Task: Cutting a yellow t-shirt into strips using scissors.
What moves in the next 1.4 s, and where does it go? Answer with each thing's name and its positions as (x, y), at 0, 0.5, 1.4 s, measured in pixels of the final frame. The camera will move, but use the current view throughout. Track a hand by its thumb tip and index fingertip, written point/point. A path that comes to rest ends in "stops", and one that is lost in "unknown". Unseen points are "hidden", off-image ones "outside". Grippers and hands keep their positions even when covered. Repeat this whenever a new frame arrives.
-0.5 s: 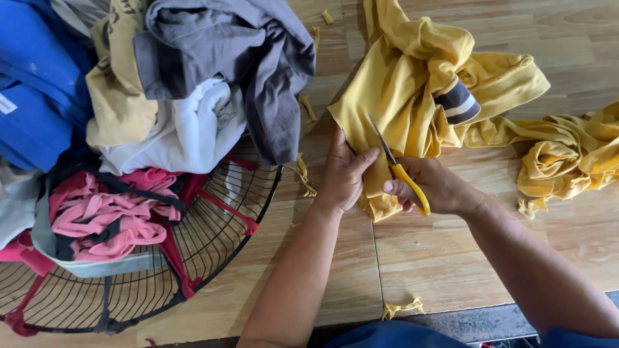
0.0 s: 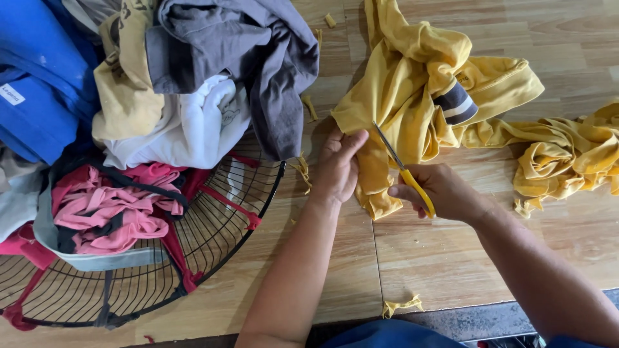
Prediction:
left hand: (364, 136)/(356, 124) (382, 155)/(371, 138) (387, 160)/(375, 135)

